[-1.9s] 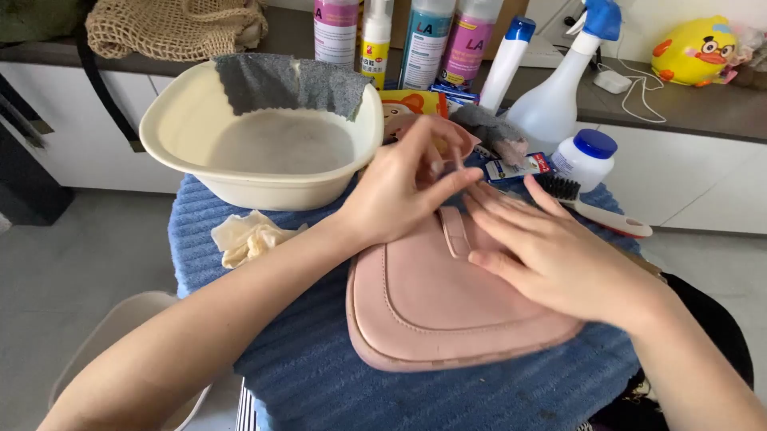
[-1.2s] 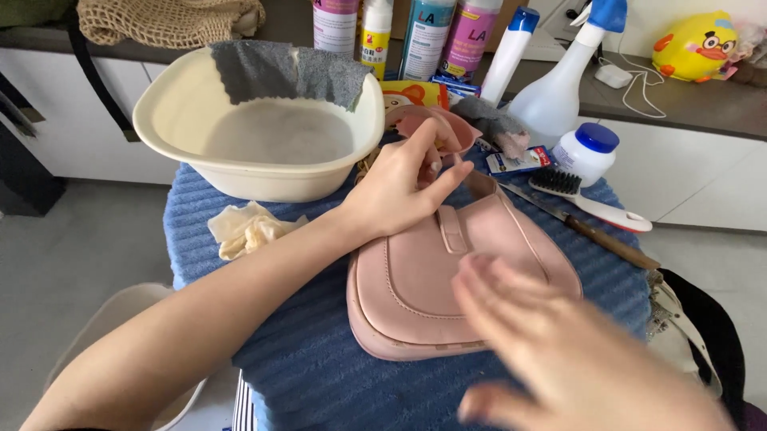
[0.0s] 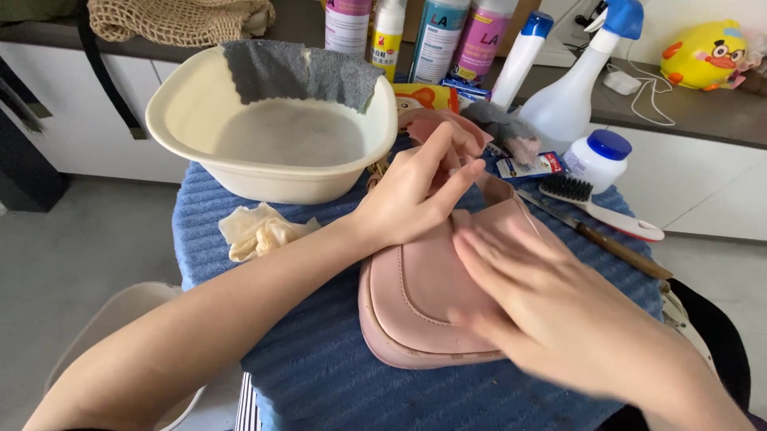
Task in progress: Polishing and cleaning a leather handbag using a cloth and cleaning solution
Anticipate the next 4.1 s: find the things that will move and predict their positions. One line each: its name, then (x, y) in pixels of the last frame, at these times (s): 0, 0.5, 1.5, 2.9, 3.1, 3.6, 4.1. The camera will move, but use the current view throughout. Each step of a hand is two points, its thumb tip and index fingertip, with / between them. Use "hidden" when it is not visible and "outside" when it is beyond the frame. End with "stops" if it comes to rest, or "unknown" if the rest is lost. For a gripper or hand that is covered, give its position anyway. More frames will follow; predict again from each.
pink leather handbag: (461, 291) (478, 293) (477, 295) (481, 295) (484, 292) (472, 286) (481, 278)
left hand: (474, 166)/(469, 160) (473, 163)/(475, 150) (465, 153)/(469, 145) (465, 156)/(465, 145) (464, 156)/(464, 156) (452, 137)/(456, 156) (436, 116)/(466, 165)
right hand: (455, 320)/(453, 238) (453, 241)/(448, 228) (532, 208)/(528, 153) outside/(387, 314) (348, 422)/(347, 285) (402, 396)/(384, 289) (351, 375)/(351, 260)

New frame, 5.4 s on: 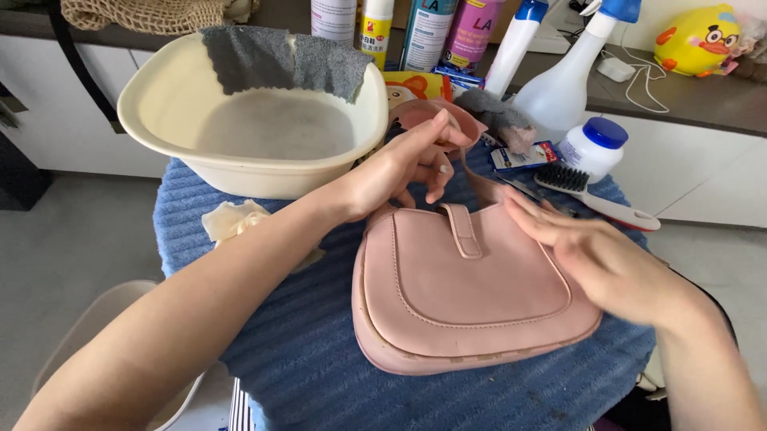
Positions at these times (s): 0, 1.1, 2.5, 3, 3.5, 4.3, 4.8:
pink leather handbag: (473, 287) (461, 297) (475, 276) (482, 272) (516, 268) (555, 294) (532, 282)
left hand: (441, 113)/(466, 151) (444, 112)/(459, 129) (485, 158)/(414, 23) (490, 155)/(416, 23) (514, 179)/(418, 66) (552, 351)/(479, 223) outside/(550, 423)
right hand: (548, 239)/(501, 205) (403, 233)/(400, 225) (483, 133)/(494, 100) (484, 134)/(503, 92) (569, 263)/(636, 201) (542, 342)/(575, 289) (525, 376)/(552, 393)

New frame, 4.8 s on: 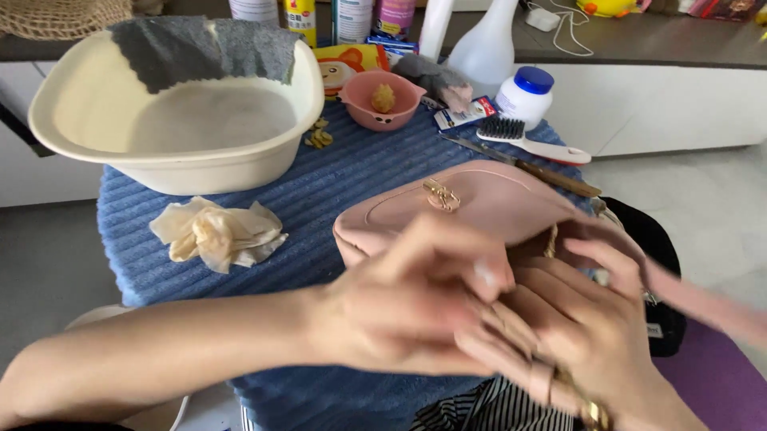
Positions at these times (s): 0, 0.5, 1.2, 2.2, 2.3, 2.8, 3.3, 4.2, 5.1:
pink leather handbag: (467, 215) (471, 240) (439, 160) (426, 181) (419, 171) (417, 175) (406, 152) (403, 149) (437, 156)
left hand: (483, 371)/(487, 322) (499, 409)/(501, 363) (472, 298)/(449, 268) (442, 298)/(437, 254) (427, 307)/(442, 252) (424, 269)/(421, 226) (448, 285)/(414, 248) (438, 278)/(409, 237) (466, 100)/outside
right hand: (476, 300)/(503, 311) (492, 355)/(491, 371) (501, 202)/(480, 193) (445, 284)/(453, 274) (418, 302)/(408, 265) (491, 256)/(483, 221) (537, 149)/(457, 137) (568, 180)/(514, 137) (409, 211)/(457, 205)

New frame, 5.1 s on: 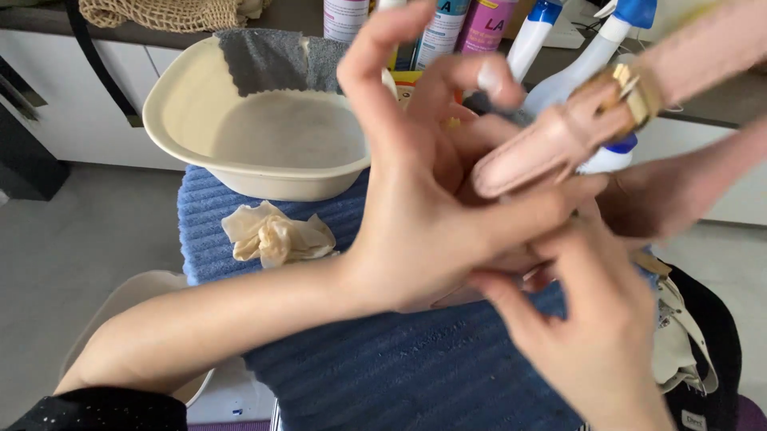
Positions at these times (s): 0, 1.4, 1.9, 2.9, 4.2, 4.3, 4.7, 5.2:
pink leather handbag: (527, 227) (532, 264) (535, 265) (530, 269) (493, 247) (486, 247) (496, 235) (500, 243)
left hand: (579, 191)/(439, 33) (540, 134)/(472, 38) (546, 134)/(479, 29) (529, 110)/(469, 6) (512, 87)/outside (506, 93)/outside (508, 87)/outside (519, 98)/outside
right hand: (478, 264)/(530, 270) (635, 149)/(622, 143) (693, 202)/outside (692, 345)/(572, 250) (648, 300)/(528, 161) (659, 386)/(564, 328) (667, 332)/(533, 212) (688, 302)/(517, 183)

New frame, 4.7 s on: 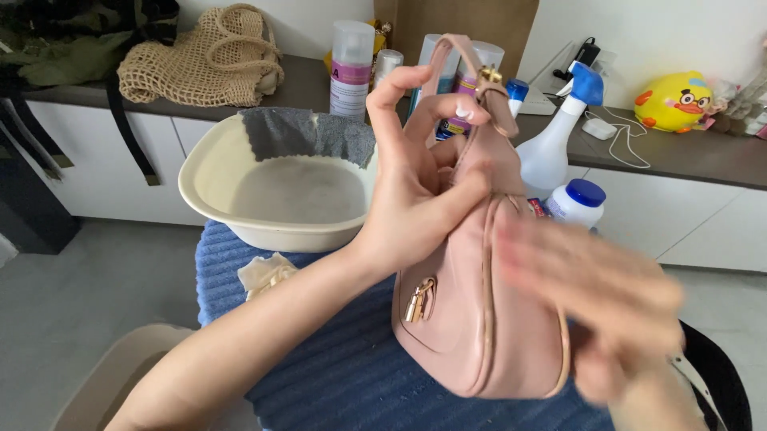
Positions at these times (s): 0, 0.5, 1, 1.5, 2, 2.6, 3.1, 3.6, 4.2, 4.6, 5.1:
pink leather handbag: (479, 287) (483, 293) (499, 311) (493, 309) (495, 306) (486, 270) (490, 256) (472, 274) (467, 280) (472, 261) (444, 265)
left hand: (482, 170)/(435, 84) (491, 177)/(443, 87) (508, 177)/(468, 104) (506, 179)/(464, 100) (507, 182)/(465, 101) (497, 148)/(470, 81) (490, 134)/(453, 78) (469, 143)/(439, 92) (470, 147)/(443, 86) (457, 145)/(431, 77) (449, 146)/(418, 83)
right hand: (607, 362)/(508, 268) (618, 337)/(495, 243) (658, 268)/(560, 193) (622, 256)/(543, 178) (593, 273)/(551, 181) (700, 428)/(595, 331) (523, 403)/(499, 359) (516, 398)/(513, 294) (500, 421)/(488, 215) outside/(438, 319) (417, 295)/(464, 171)

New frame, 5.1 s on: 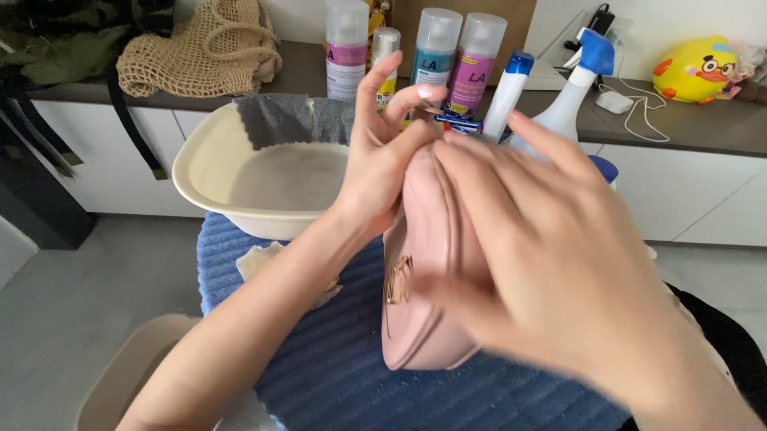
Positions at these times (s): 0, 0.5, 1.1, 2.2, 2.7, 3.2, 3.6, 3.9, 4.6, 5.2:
pink leather handbag: (434, 251) (459, 244) (484, 282) (487, 275) (483, 281) (472, 289) (483, 285) (480, 283) (472, 287) (469, 293)
left hand: (435, 126)/(400, 59) (432, 123)/(404, 60) (462, 140)/(446, 86) (498, 170)/(547, 77) (497, 165)/(537, 81) (497, 160)/(541, 97) (491, 161)/(538, 102) (497, 160)/(545, 109) (472, 157)/(516, 108) (472, 162)/(515, 110)
right hand: (391, 284)/(441, 151) (399, 411)/(404, 336) (507, 346)/(526, 258) (619, 247)/(584, 181) (656, 344)/(610, 268) (527, 335)/(514, 239) (486, 430)/(458, 368) (500, 410)/(467, 327) outside/(445, 366) (627, 260)/(591, 221)

